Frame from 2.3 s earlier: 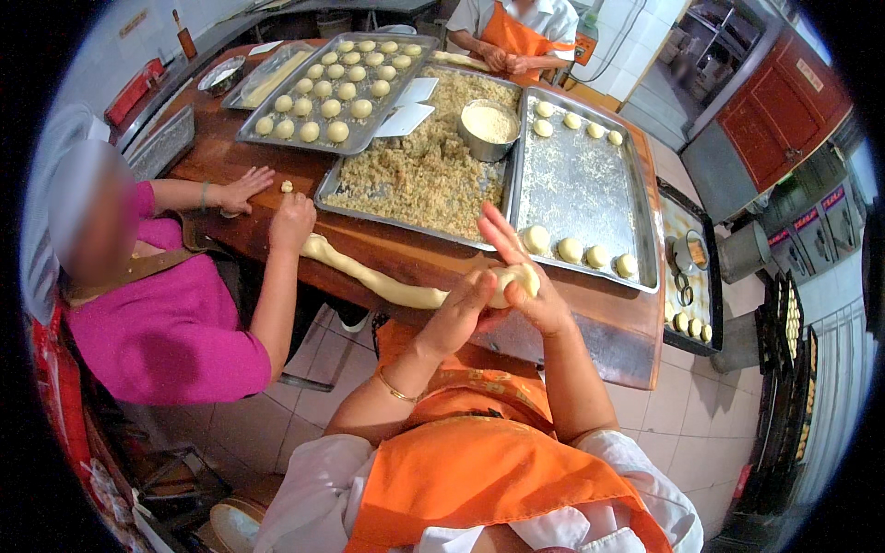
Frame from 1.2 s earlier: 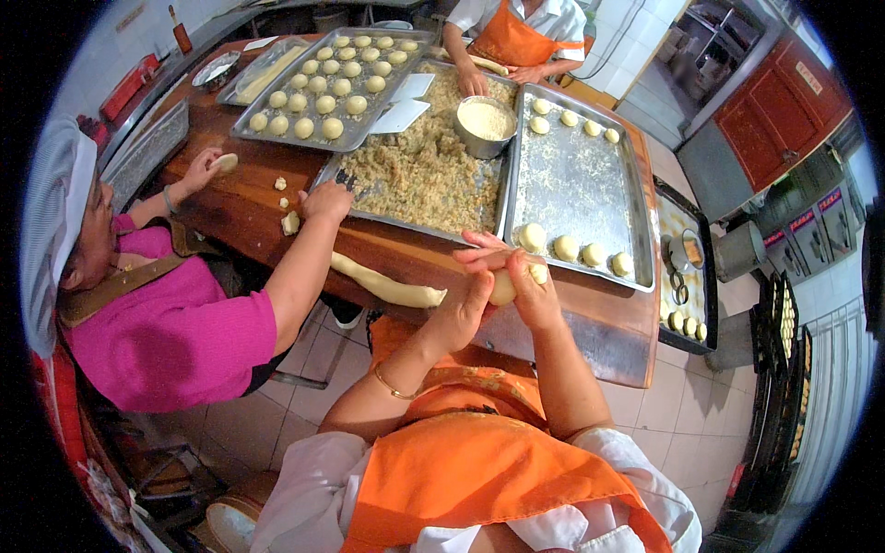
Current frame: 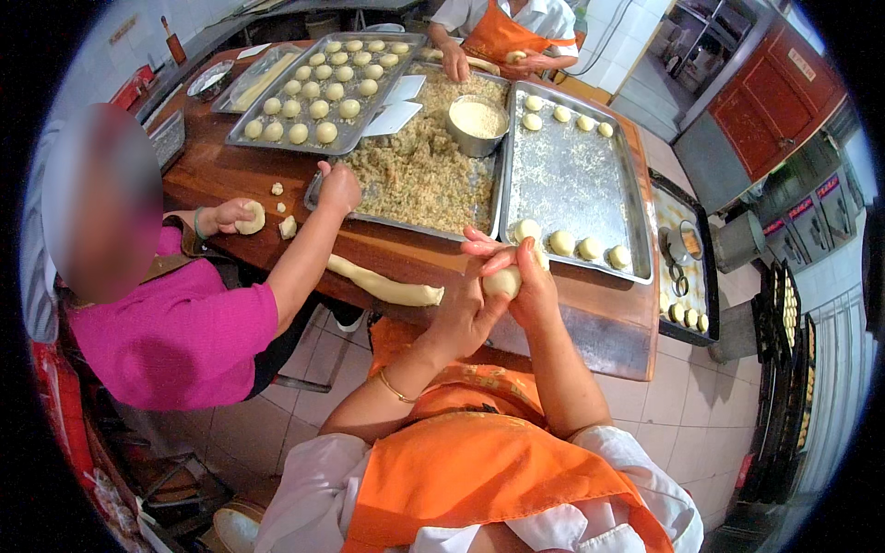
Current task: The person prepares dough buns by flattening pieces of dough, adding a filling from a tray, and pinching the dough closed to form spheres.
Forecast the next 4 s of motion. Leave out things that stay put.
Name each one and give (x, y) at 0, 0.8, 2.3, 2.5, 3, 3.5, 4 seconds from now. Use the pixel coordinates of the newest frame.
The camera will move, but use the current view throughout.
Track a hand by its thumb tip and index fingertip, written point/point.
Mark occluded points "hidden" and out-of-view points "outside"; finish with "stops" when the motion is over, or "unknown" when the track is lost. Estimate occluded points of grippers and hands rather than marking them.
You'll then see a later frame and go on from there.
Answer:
round filled dough bun: (501, 282) (500, 279) (480, 278) (479, 284) (504, 293) (509, 311) hidden
small dough scrap: hidden hidden (517, 268) (513, 272) (532, 284) (545, 300) (559, 303)
left hand: (511, 290)/(497, 251) (513, 286)/(498, 253) (459, 258)/(480, 255) (460, 263)/(478, 260) (502, 286)/(510, 272) (514, 323)/(519, 299) (538, 283)/(528, 259)
right hand: (535, 241)/(479, 262) (530, 237)/(479, 256) (507, 274)/(509, 268) (502, 278)/(506, 269) (522, 293)/(526, 286) (537, 306)/(536, 301) (567, 300)/(570, 292)

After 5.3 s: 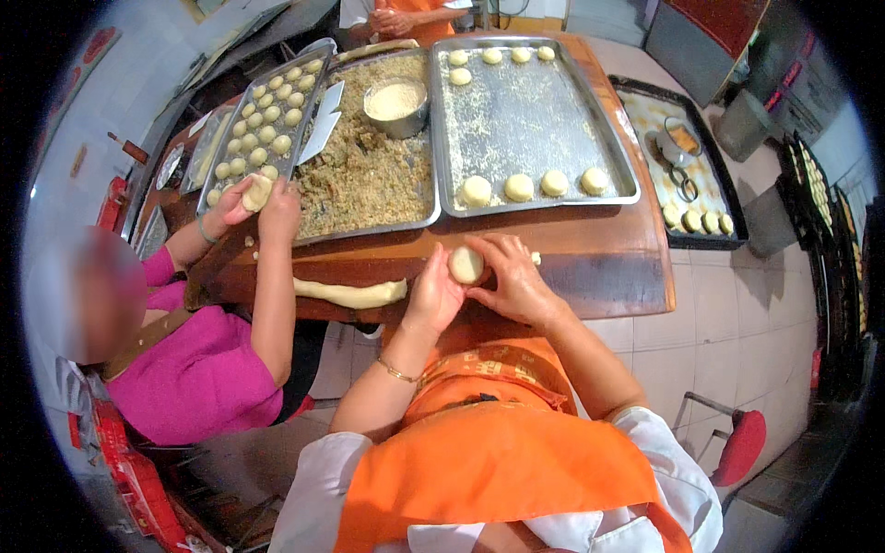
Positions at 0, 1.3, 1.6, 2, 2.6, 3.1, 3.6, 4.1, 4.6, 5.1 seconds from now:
round filled dough bun: (466, 264) (468, 157) stops
long dough rope: (348, 296) (355, 298) (343, 293) (402, 290) (427, 291) (423, 289) (441, 292) (423, 289) (415, 295) (416, 296)
left hand: (437, 244)/(467, 242) (327, 310)/(327, 282) (306, 301)/(299, 271) (336, 297)/(333, 277) (345, 306)/(343, 278) (355, 306)/(348, 283) (359, 279)/(360, 268) (305, 260)/(315, 262) (476, 292)/(473, 261) (482, 317)/(488, 283)
right hand: (476, 284)/(475, 239) (424, 231)/(418, 219) (386, 310)/(379, 287) (477, 284)/(466, 264) (538, 301)/(527, 278) (431, 310)/(423, 272) (376, 309)/(370, 290) (459, 255)/(460, 222) (486, 286)/(487, 247) (500, 311)/(497, 267)

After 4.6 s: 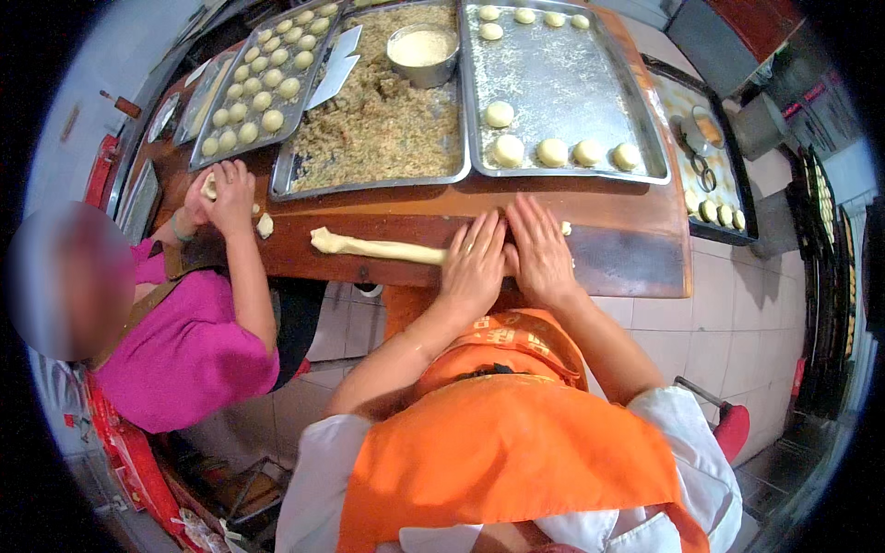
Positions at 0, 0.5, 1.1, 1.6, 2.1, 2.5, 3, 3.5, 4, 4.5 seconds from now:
flat palm-sized dough piece: hidden hidden hidden hidden hidden (585, 230) (559, 252) (550, 266) (559, 276) (553, 275)
left hand: (498, 257)/(497, 224) (501, 284)/(511, 249) (519, 281)/(533, 252) (522, 259)/(524, 256) (529, 254)/(528, 252) (525, 232)/(523, 210) (546, 229)/(551, 218) (542, 278)/(552, 265) (578, 246)/(589, 201) (598, 236)/(602, 193)
right hand: (509, 251)/(514, 211) (521, 280)/(523, 233) (546, 281)/(542, 257) (538, 266)/(544, 252) (548, 262)/(549, 260) (586, 234)/(574, 230) (566, 252)/(566, 248) (585, 243)/(585, 233) (616, 238)/(614, 226) (626, 254)/(623, 241)

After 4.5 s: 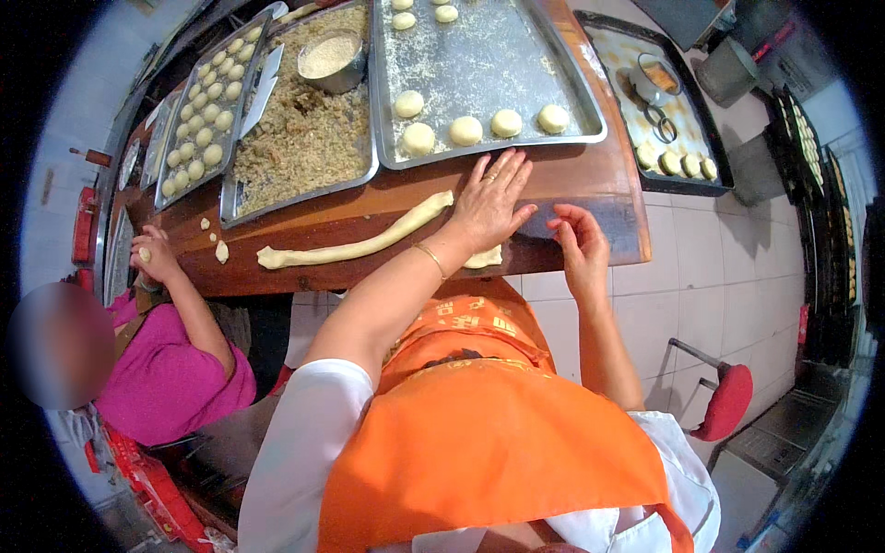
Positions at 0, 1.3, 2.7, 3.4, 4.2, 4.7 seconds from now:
long dough rope: (362, 249) (348, 249) (330, 249) (333, 248) (337, 248) (340, 247)
flat palm-sized dough piece: (484, 257) (465, 231) (475, 225) (471, 226) (467, 227) (475, 232)
left hand: (531, 208)/(527, 163) (381, 232)/(387, 216) (408, 245)/(413, 234) (419, 232)/(415, 221) (434, 228)/(444, 199) (458, 198)/(467, 187)
right hand: (562, 223)/(556, 209) (483, 229)/(482, 201) (418, 245)/(420, 223) (445, 223)/(442, 215) (489, 263)/(465, 230) (508, 245)/(484, 219)

